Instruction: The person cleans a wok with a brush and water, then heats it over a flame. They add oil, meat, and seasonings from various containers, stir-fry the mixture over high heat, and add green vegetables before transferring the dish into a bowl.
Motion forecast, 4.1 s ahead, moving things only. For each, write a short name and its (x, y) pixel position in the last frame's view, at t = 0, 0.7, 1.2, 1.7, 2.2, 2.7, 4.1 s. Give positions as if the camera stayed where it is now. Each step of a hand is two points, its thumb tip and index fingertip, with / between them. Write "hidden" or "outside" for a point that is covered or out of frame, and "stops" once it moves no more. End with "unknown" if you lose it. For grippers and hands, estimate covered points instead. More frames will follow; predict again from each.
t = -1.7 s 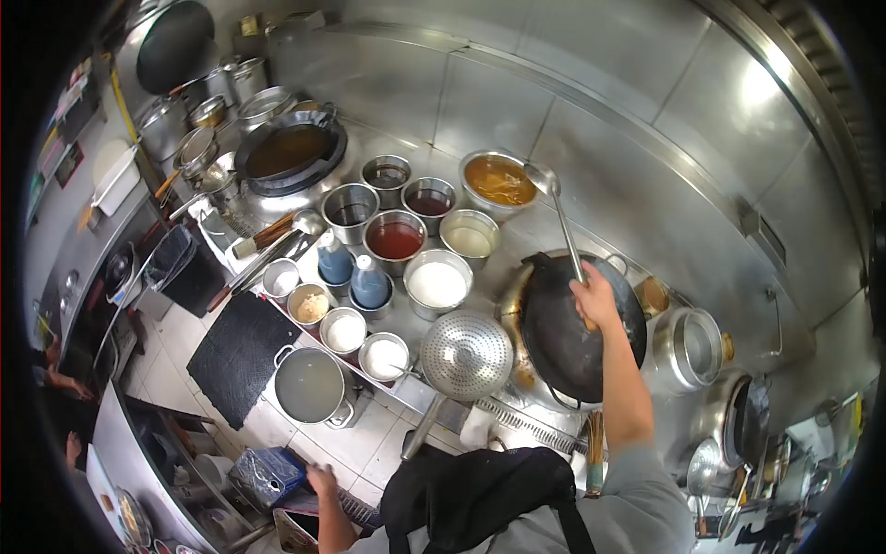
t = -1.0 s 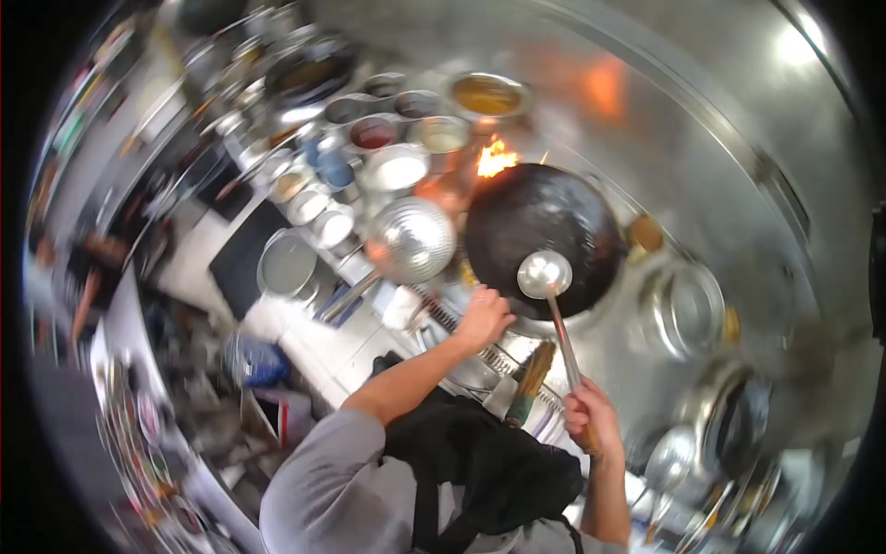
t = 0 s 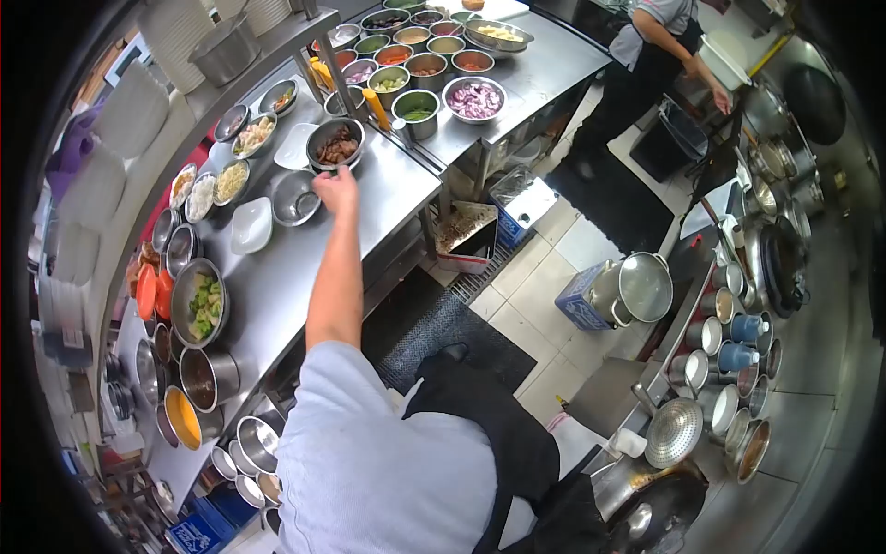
steel ladle with wooden handle: (620, 540) (643, 537) outside outside outside (742, 463) (672, 551)
small steel bowl: (335, 144) (455, 164) (685, 549) outside (714, 538) (475, 213) hidden
meat pieces: (336, 147) (447, 166) (665, 496) (637, 525) stops
left hand: (343, 169)/(329, 177) (418, 188)/(416, 181) (663, 498)/(675, 493) (683, 537)/(689, 538) (696, 495)/(704, 487) (493, 236)/(477, 227) (663, 468)/(671, 464)
right hand: (657, 506)/(649, 510) (619, 553)/(620, 550) outside outside outside (720, 470)/(723, 470) outside

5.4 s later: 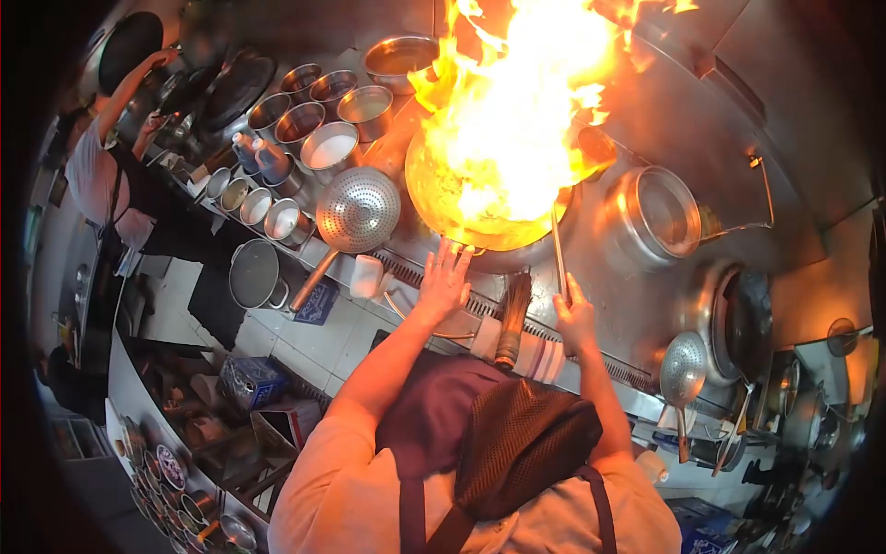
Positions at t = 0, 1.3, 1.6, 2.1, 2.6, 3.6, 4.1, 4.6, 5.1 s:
steel ladle with wooden handle: (556, 247) (572, 241) (494, 187) (250, 287) (261, 310) (199, 307) (383, 263) (558, 262) (462, 168)
right hand: (554, 299)/(566, 275) (585, 311)/(594, 281) (504, 293)/(518, 263) (285, 342)/(285, 316) (274, 339)/(281, 322) (220, 316)/(221, 323) (412, 299)/(413, 294) (570, 330)/(580, 300) (480, 258)/(488, 227)

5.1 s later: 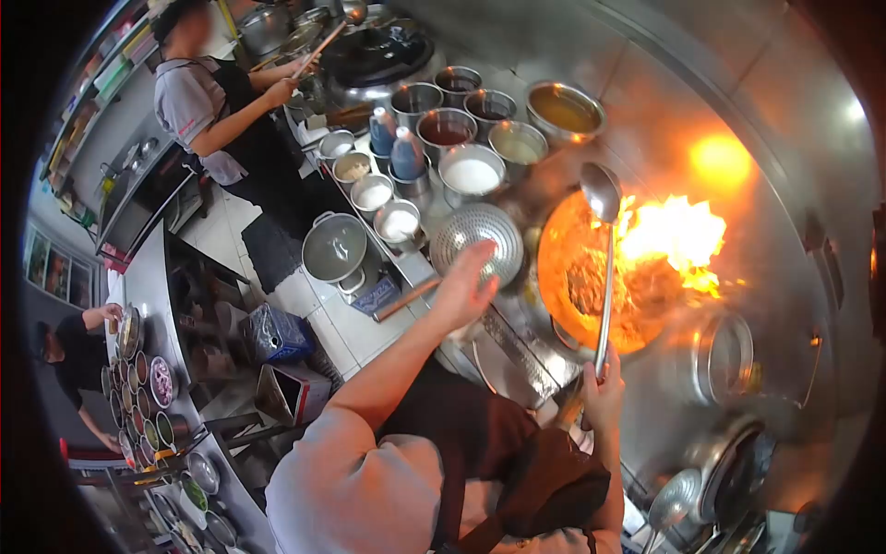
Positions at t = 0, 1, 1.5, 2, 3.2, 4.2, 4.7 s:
steel ladle with wooden handle: (609, 277) (416, 104) (418, 91) (425, 98) (645, 376) (457, 90) (448, 94)
blue squeeze bottle with white cap: (407, 155) (410, 154) (393, 141) (367, 152) (523, 239) (405, 160) (405, 160)
left hand: (495, 285)/(498, 251) (420, 164)/(388, 142) (406, 142)/(373, 122) (382, 152)/(352, 131) (536, 255)/(546, 216) (411, 161)/(387, 131) (379, 135)/(356, 121)
right hand: (589, 365)/(606, 340) (416, 118)/(428, 114) (418, 111)/(434, 105) (429, 121)/(442, 116) (615, 451)/(637, 422) (452, 112)/(469, 107) (441, 113)/(458, 107)

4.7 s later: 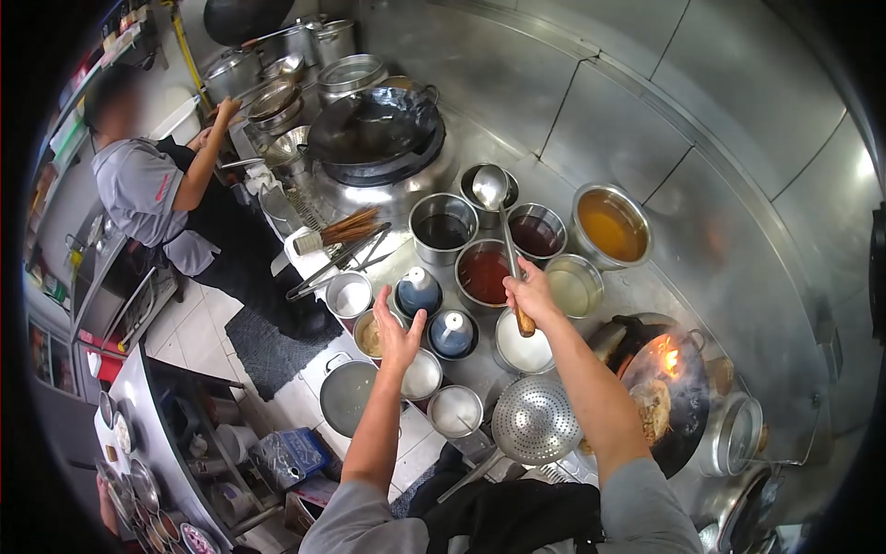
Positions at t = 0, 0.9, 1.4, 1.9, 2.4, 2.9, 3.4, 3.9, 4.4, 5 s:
steel ladle with wooden handle: (508, 245) (512, 244) (503, 246) (637, 306) (672, 467) (677, 507) (683, 481) (661, 471) (680, 459) (656, 488)
meat pieces: (651, 411) (651, 411) (651, 411) (651, 411) (651, 411) (651, 411) (657, 428) (645, 424) (643, 428) (655, 419)
blue squeeze bottle with white cap: (418, 291) (418, 289) (418, 288) (414, 278) (433, 307) (626, 448) (611, 448) (450, 392) (399, 292) (421, 283)
right hand: (507, 281)/(519, 260) (509, 285)/(521, 261) (498, 287)/(512, 262) (653, 379)/(647, 351) (640, 522)/(662, 502) outside/(668, 539) (657, 528)/(674, 509) (632, 526)/(651, 507) (651, 510)/(669, 491) (657, 546)/(662, 523)

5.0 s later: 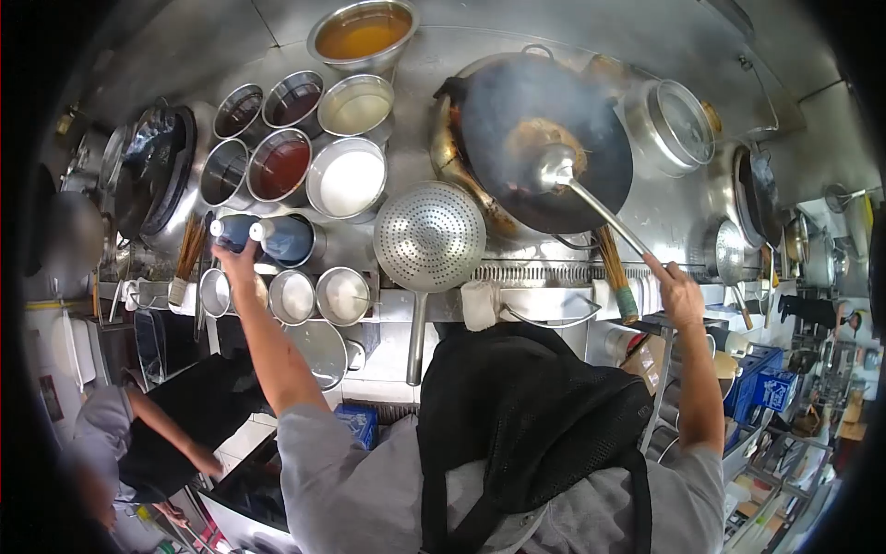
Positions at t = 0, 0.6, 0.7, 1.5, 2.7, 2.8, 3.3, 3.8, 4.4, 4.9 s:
steel ladle with wooden handle: (609, 219) (642, 224) (644, 209) (633, 211) (430, 459) (393, 482) (290, 481) (281, 468) stops
meat pieces: (540, 150) (561, 158) (560, 156) hidden (536, 160) stops
small metal spoon: (364, 298) (364, 298) (364, 298) (364, 298) (364, 298) (364, 298) (332, 320) (358, 285) (377, 274) (379, 272)
left hand: (251, 236)/(216, 236) (607, 250)/(598, 239) (601, 246)/(590, 244) (596, 249)/(588, 246) (374, 482)/(401, 484) (343, 521)/(372, 521) (265, 511)/(288, 514) (254, 490)/(275, 493) stops
right hand: (666, 283)/(649, 255) (677, 288)/(677, 259) (665, 273)/(667, 247) (684, 252)/(667, 233) (594, 273)/(569, 244) (509, 265)/(491, 246) (330, 338)/(321, 329) (352, 279)/(356, 277) (387, 265)/(382, 263) (389, 263)/(383, 263)

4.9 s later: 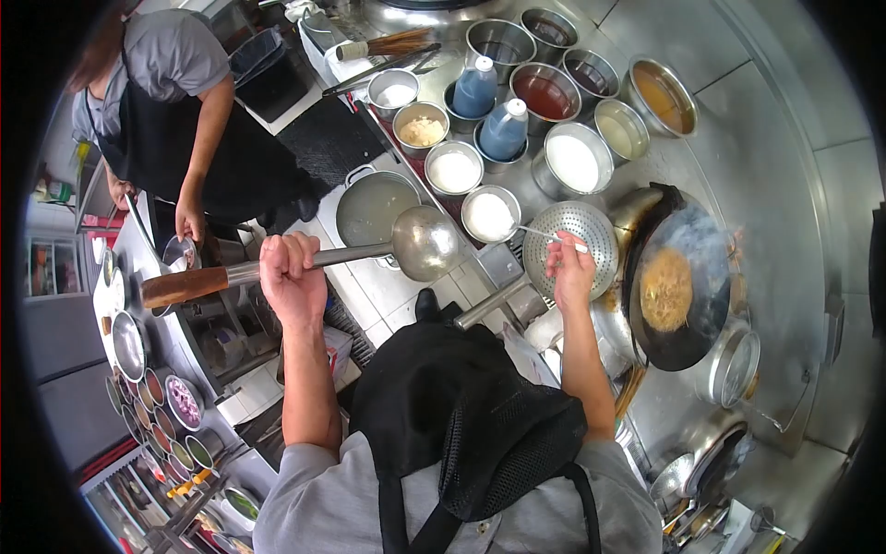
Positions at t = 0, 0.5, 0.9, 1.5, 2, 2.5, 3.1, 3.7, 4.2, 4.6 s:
steel ladle with wooden handle: (321, 258) (325, 251) (303, 250) (279, 221) (272, 216) (255, 239) (261, 194) (280, 186) (709, 476) (701, 372)
small metal spoon: (540, 234) (530, 226) (486, 175) (486, 181) (468, 148) (431, 132) (443, 129) (473, 184) hidden hidden
left hand: (273, 239)/(283, 268) (273, 230)/(285, 262) (250, 236)/(264, 262) (239, 208)/(252, 233) (226, 208)/(237, 231) (209, 236)/(224, 259) (219, 188)/(231, 210) (224, 176)/(239, 202) (736, 429)/(716, 394) (598, 388)/(616, 373)
right hand: (568, 239)/(559, 233) (566, 233)/(556, 226) (502, 180)/(498, 175) (505, 180)/(499, 179) (493, 151)/(488, 147) (445, 127)/(443, 129) (477, 125)/(470, 126) (473, 195)/(489, 181) (725, 530)/(673, 530) (674, 415)/(672, 402)

